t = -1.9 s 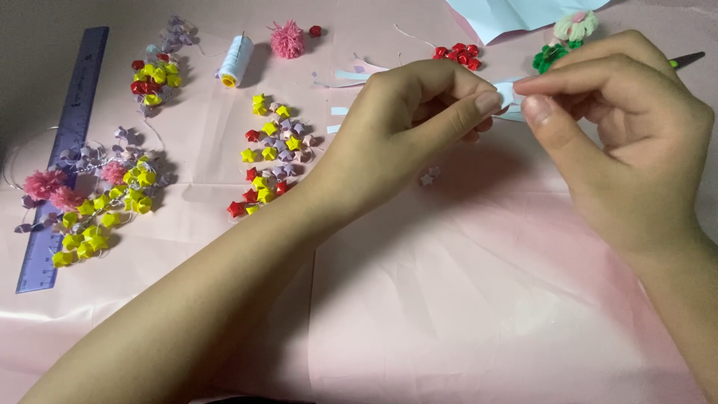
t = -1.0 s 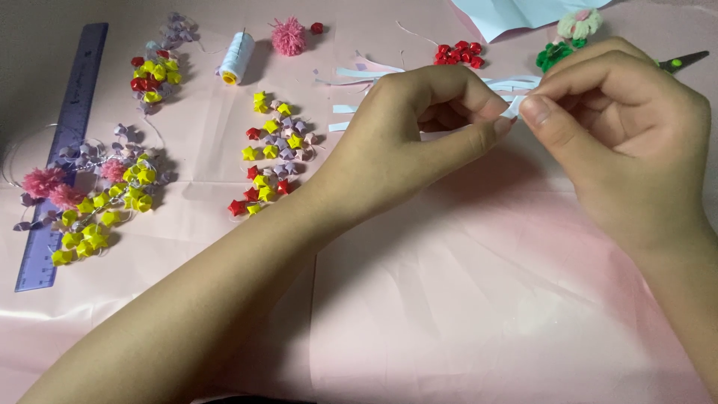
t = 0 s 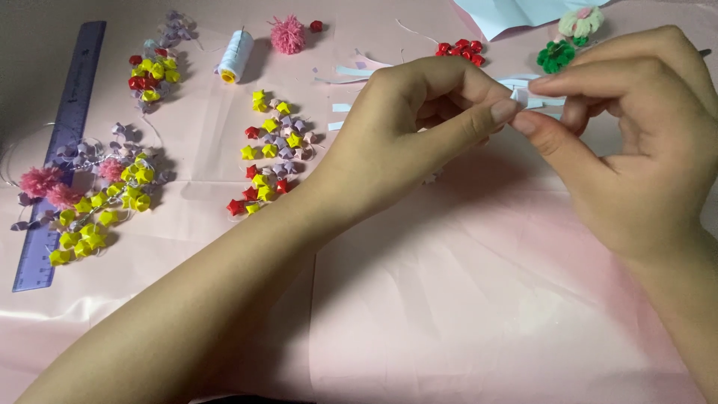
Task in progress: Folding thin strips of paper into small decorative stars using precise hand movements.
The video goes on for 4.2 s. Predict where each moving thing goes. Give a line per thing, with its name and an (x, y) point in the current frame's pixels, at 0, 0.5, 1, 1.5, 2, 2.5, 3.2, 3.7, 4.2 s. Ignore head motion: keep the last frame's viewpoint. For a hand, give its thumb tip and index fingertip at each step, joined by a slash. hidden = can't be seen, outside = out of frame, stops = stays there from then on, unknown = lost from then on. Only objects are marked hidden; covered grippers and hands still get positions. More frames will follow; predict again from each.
light blue paper strip star: (518, 99) (518, 107) (516, 109) (516, 109) (513, 104) (505, 81) (517, 105) (514, 107) (511, 111)
left hand: (510, 104)/(511, 123) (506, 116)/(495, 130) (500, 126)/(498, 138) (501, 129)/(498, 138) (503, 117)/(497, 144) (503, 87)/(482, 120) (506, 113)/(499, 129) (507, 115)/(498, 130) (500, 126)/(501, 132)
right hand: (517, 102)/(545, 82) (529, 100)/(535, 98) (530, 97)/(535, 101) (528, 97)/(534, 99) (522, 98)/(533, 101) (538, 94)/(529, 82) (532, 105)/(528, 82) (526, 108)/(527, 104) (525, 109)/(525, 109)

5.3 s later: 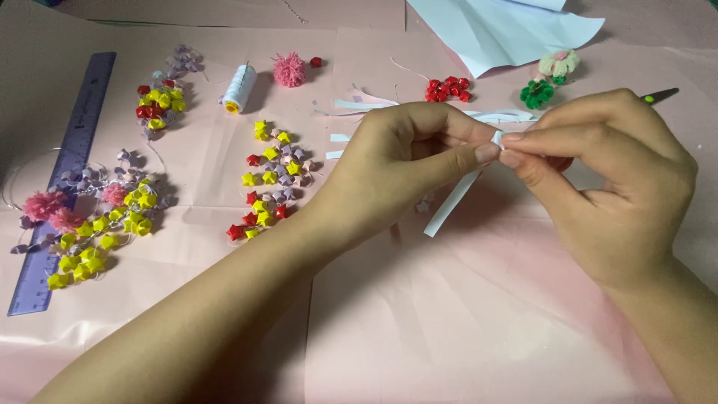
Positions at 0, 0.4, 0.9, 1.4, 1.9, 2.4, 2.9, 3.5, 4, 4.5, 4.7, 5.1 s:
light blue paper strip star: (497, 140) (500, 138) (499, 141) (491, 149) (490, 148) (488, 143) (480, 127) (494, 147) (492, 147) (488, 148) (483, 151) (486, 142)
left hand: (494, 149)/(494, 154) (490, 141)/(482, 155) (487, 149)/(481, 161) (471, 171)/(469, 178) (470, 163)/(478, 168) (477, 157)/(480, 164) (479, 136)/(471, 149) (489, 154)/(481, 169) (482, 165)/(479, 167) (482, 161)/(474, 171) (478, 161)/(468, 174) (482, 150)/(488, 166)
right hand: (506, 136)/(517, 132) (517, 132)/(515, 123) (509, 143)/(510, 138) (502, 150)/(506, 146) (506, 140)/(508, 141) (501, 138)/(503, 137) (503, 138)/(494, 124) (506, 142)/(509, 148) (507, 139)/(509, 139) (505, 143)/(512, 143) (501, 146)/(505, 145) (503, 138)/(509, 137)

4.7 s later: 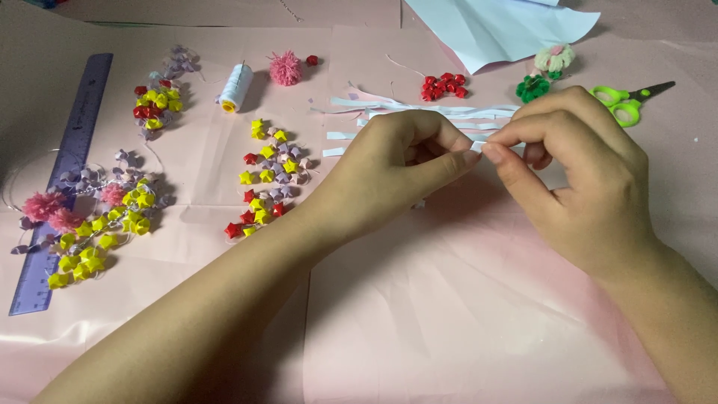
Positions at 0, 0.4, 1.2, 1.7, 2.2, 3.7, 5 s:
left hand: (472, 156)/(463, 169) (475, 145)/(482, 161) (468, 136)/(472, 154) (468, 157)/(470, 163) (471, 164)/(465, 170) (475, 151)/(475, 161) (476, 147)/(470, 160)

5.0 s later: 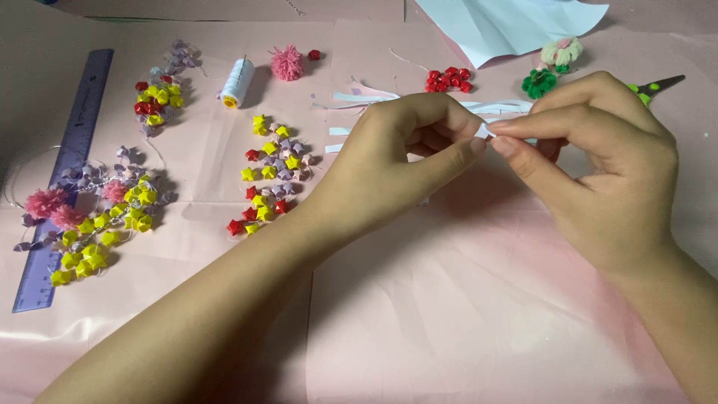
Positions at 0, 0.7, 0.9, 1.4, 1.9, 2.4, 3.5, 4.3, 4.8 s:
left hand: (480, 142)/(474, 155) (492, 144)/(490, 153) (487, 138)/(481, 155) (477, 145)/(479, 153) (475, 154)/(472, 162) (481, 155)/(476, 169) (480, 128)/(471, 153) (485, 155)/(476, 169) (484, 151)/(475, 176)

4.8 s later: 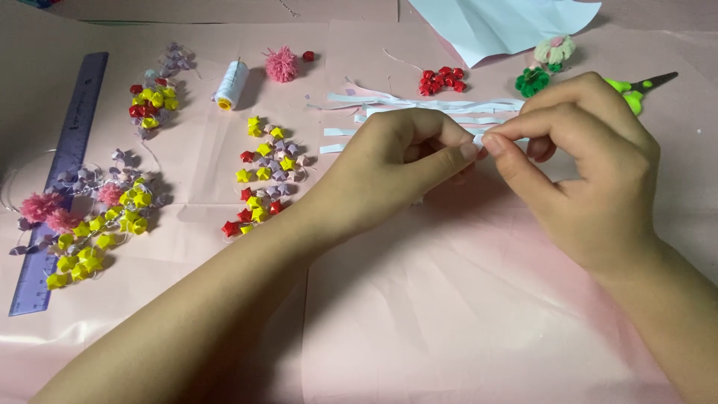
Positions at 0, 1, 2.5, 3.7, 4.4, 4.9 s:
light blue paper strip star: (478, 140) (479, 130) (482, 140) (488, 137) (498, 136) (496, 139)
left hand: (477, 149)/(468, 174) (471, 141)/(483, 153) (467, 143)/(450, 155) (474, 146)/(469, 153) (486, 146)/(503, 135) (486, 154)/(499, 135)
right hand: (492, 126)/(500, 128) (488, 128)/(497, 124) (489, 140)/(490, 145) (498, 129)/(500, 132) (511, 136)/(526, 129) (506, 143)/(519, 129)

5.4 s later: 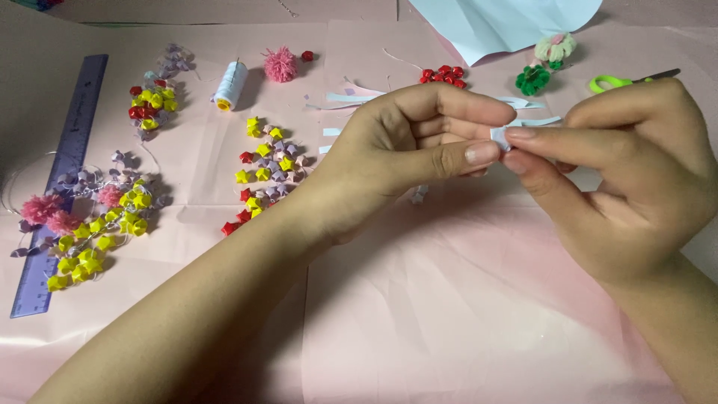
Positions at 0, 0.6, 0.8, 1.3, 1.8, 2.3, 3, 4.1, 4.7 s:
right hand: (514, 142)/(527, 130) (504, 152)/(523, 139) (501, 144)/(522, 128) (504, 144)/(523, 135) (499, 147)/(525, 140) (498, 145)/(521, 137) (504, 147)/(528, 136) (507, 145)/(523, 140) (509, 147)/(523, 150)

